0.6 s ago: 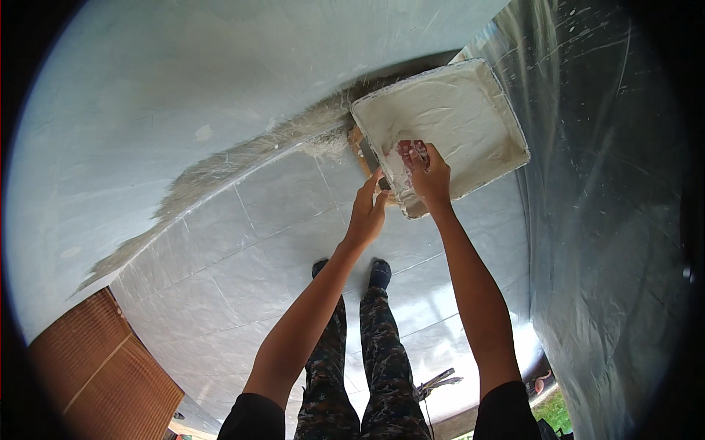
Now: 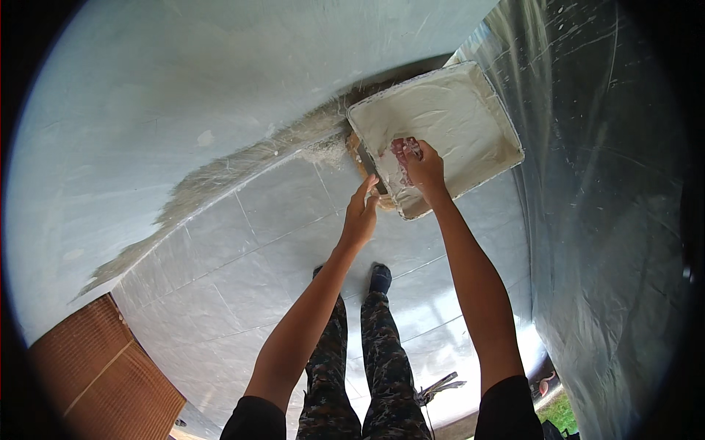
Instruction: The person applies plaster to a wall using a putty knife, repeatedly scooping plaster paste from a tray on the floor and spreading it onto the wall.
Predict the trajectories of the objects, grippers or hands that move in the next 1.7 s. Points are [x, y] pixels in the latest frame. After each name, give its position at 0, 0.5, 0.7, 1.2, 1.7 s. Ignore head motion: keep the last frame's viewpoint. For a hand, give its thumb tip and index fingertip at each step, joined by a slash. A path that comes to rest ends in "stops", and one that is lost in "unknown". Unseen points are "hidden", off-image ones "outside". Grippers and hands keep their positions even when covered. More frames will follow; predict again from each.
red plaster-covered putty knife: [402, 154] [430, 142] [472, 93] hidden hidden
left hand: [372, 196]/[371, 174] [335, 168]/[335, 144] [284, 110]/[285, 69] unknown
right hand: [404, 149]/[406, 148] [446, 132]/[436, 121] [492, 101]/[483, 77] unknown

